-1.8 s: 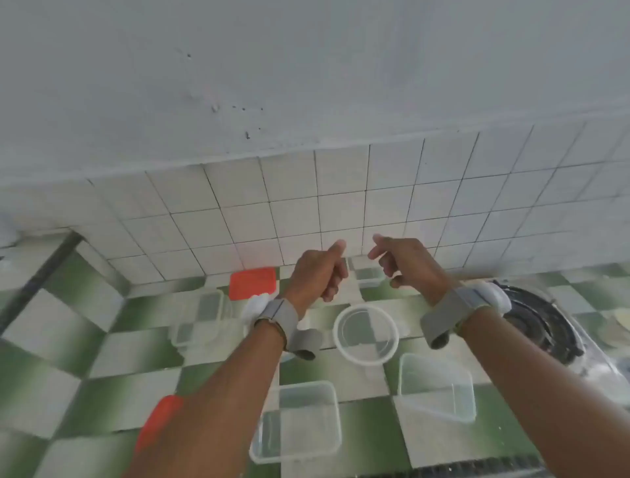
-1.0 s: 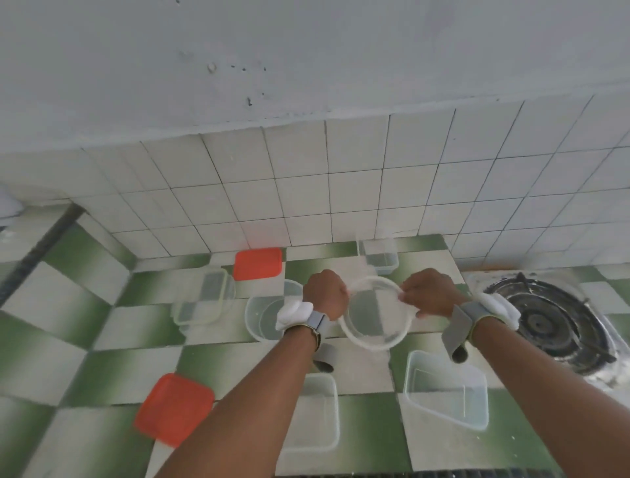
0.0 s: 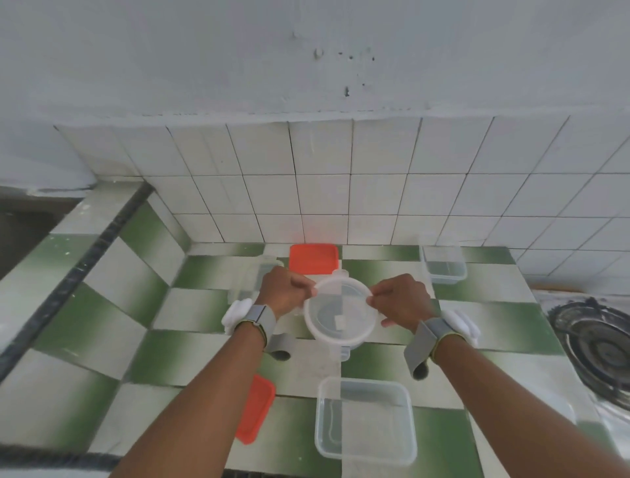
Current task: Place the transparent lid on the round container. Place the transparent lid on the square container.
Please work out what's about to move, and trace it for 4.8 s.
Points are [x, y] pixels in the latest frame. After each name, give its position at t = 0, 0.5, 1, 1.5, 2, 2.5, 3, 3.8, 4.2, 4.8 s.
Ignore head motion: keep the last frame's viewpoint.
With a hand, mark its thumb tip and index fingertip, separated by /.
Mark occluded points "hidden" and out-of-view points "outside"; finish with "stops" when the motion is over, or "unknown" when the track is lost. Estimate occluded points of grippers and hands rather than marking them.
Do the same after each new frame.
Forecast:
round transparent lid: [341, 309] [339, 308] [341, 310] [343, 311] [343, 317] [344, 315] [351, 305] [369, 255] stops
round transparent container: [341, 320] [341, 320] [341, 320] [341, 320] [343, 327] [344, 324] [351, 313] [369, 264] stops
rectangular transparent lid with yellowish rim: [252, 279] [252, 279] [252, 279] [252, 279] [252, 279] [252, 279] [252, 279] [252, 279] [257, 286] [286, 315]
left hand: [316, 295]/[315, 289] [334, 340]/[334, 265] [341, 354]/[347, 264] [343, 358]/[352, 264] [350, 297]/[337, 268] [317, 272]/[333, 277] [334, 299]/[325, 288] [354, 244]/[348, 249] [244, 279]/[227, 272] [254, 293]/[255, 292]
right hand: [371, 300]/[366, 297] [342, 346]/[342, 264] [344, 361]/[343, 264] [343, 359]/[342, 269] [339, 329]/[345, 272] [350, 308]/[349, 275] [367, 316]/[367, 289] [391, 263]/[383, 238] [270, 293]/[283, 292] [313, 306]/[315, 298]

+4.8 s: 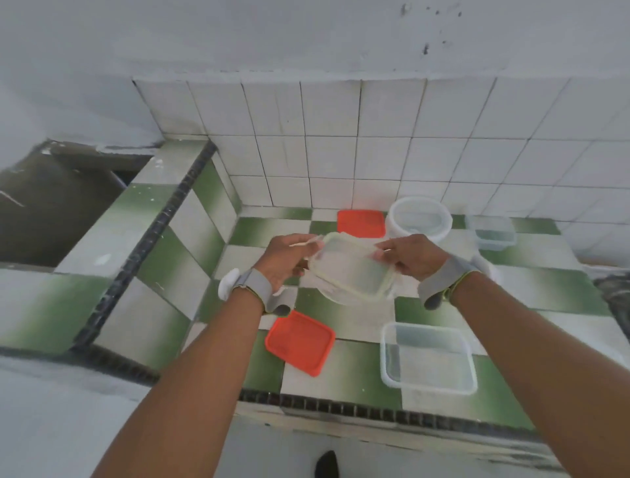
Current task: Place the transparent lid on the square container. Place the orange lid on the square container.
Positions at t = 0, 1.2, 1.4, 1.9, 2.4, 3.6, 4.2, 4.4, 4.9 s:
rectangular transparent lid with yellowish rim: [352, 266] [435, 363] [445, 366] [439, 369] [437, 367] [427, 348] [424, 273] stops
large clear rectangular container: [428, 359] [428, 359] [428, 359] [428, 359] [428, 359] [419, 357] [420, 283] stops
left hand: [324, 244]/[322, 244] [412, 347]/[390, 301] [443, 406]/[434, 303] [434, 411]/[426, 310] [438, 402]/[430, 316] [406, 339]/[389, 301] [411, 265]/[394, 255] [409, 265]/[399, 258] [347, 314]/[294, 282]
right hand: [377, 259]/[375, 254] [447, 326]/[441, 297] [446, 410]/[436, 302] [438, 423]/[440, 307] [434, 418]/[436, 313] [444, 351]/[448, 313] [443, 261]/[446, 282] [442, 262]/[447, 283] [538, 296]/[550, 274]

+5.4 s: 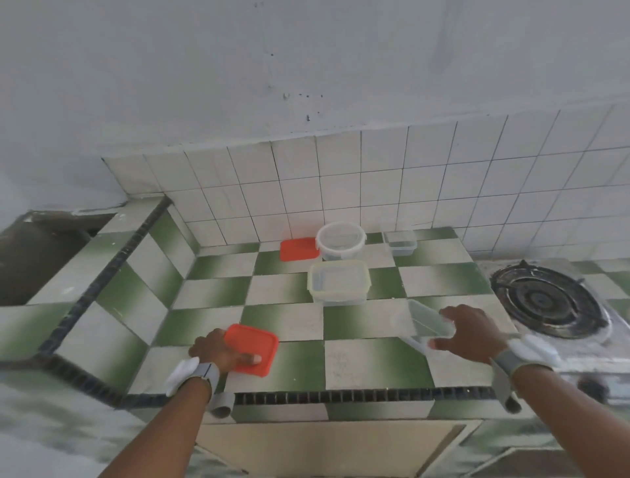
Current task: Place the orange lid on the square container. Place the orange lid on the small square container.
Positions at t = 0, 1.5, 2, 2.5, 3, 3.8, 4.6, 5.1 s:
larger orange lid: [248, 350] [373, 343] [371, 339] [371, 344] [371, 344] [351, 328] [333, 324] [333, 324]
medium clear square container: [425, 326] [373, 355] [372, 352] [371, 354] [371, 353] [352, 339] [335, 332] [335, 332]
left hand: [270, 355]/[238, 348] [355, 329]/[349, 329] [355, 328]/[350, 328] [354, 335]/[344, 342] [353, 330]/[347, 330] [331, 323]/[325, 315] [288, 286]/[280, 292] [298, 262]/[293, 240]
right hand: [428, 341]/[439, 312] [394, 334]/[395, 331] [395, 327]/[396, 323] [387, 337]/[393, 334] [392, 319]/[394, 330] [369, 326]/[373, 311] [391, 294]/[398, 295] [371, 244]/[415, 232]

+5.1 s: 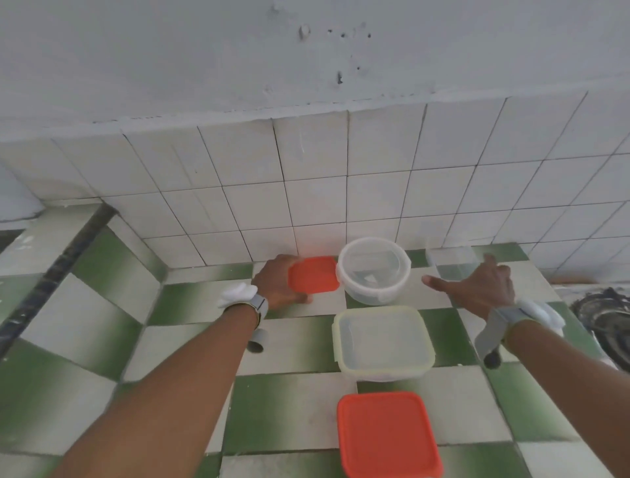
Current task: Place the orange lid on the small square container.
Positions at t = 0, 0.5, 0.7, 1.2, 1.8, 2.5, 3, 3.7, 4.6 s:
small orange lid: [314, 275] [292, 318] [283, 343] [560, 436] [547, 427] [545, 431] [548, 431] [546, 431] [396, 433]
small clear square container: [455, 266] [480, 303] [530, 381] [575, 464] [576, 463] [570, 461] [575, 463] [575, 469] [410, 472]
left hand: [313, 303]/[303, 266] [297, 346]/[265, 341] [301, 392]/[266, 365] outside/[539, 399] outside/[519, 388] [506, 406]/[522, 413] [516, 391]/[505, 400] [517, 427]/[501, 407] [357, 433]/[350, 431]
right hand: [424, 280]/[485, 260] [475, 339]/[500, 294] [559, 445]/[535, 355] outside/[604, 377] [614, 434]/[575, 409] [583, 413]/[574, 410] [593, 410]/[588, 417] [609, 460]/[598, 438] [442, 453]/[443, 457]

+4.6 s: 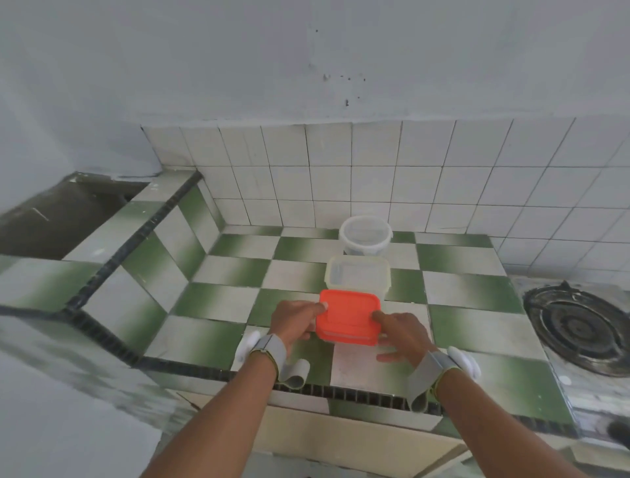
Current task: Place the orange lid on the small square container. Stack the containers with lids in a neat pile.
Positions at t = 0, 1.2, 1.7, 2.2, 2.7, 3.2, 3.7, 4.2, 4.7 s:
round transparent lid: [365, 233] [365, 233] [365, 233] [364, 233] [257, 234] [240, 217] [229, 211] [236, 217] [236, 217]
round transparent container: [365, 242] [365, 242] [365, 242] [364, 241] [258, 241] [240, 224] [229, 217] [237, 223] [237, 223]
rectangular transparent lid with yellowish rim: [358, 274] [356, 269] [367, 212] [365, 214] [253, 218] [237, 203] [228, 195] [238, 203] [238, 203]
large clear rectangular container: [358, 282] [355, 279] [366, 221] [363, 222] [252, 225] [236, 208] [227, 200] [237, 209] [237, 209]
larger orange lid: [348, 332] [357, 254] [369, 195] [365, 198] [249, 202] [236, 189] [229, 183] [240, 189] [240, 189]
medium clear square container: hidden [358, 268] [369, 208] [366, 210] [251, 213] [238, 199] [230, 192] [240, 199] [240, 199]
small orange lid: [349, 312] [359, 240] [372, 179] [368, 182] [250, 188] [238, 176] [232, 171] [239, 175] [239, 175]
small clear square container: [349, 324] [358, 249] [370, 190] [366, 193] [249, 197] [236, 185] [231, 179] [240, 186] [240, 186]
left hand: [325, 304]/[322, 308] [336, 228]/[336, 253] [353, 163]/[342, 201] [354, 173]/[350, 194] [236, 183]/[241, 204] [228, 178]/[240, 191] [189, 162]/[208, 172] [195, 179]/[211, 188] [204, 189]/[236, 204]
right hand: [370, 315]/[374, 326] [376, 237]/[375, 257] [387, 178]/[388, 207] [376, 185]/[375, 210] [252, 190]/[254, 202] [244, 174]/[237, 185] [236, 153]/[256, 168] [264, 174]/[274, 185] [262, 185]/[253, 198]

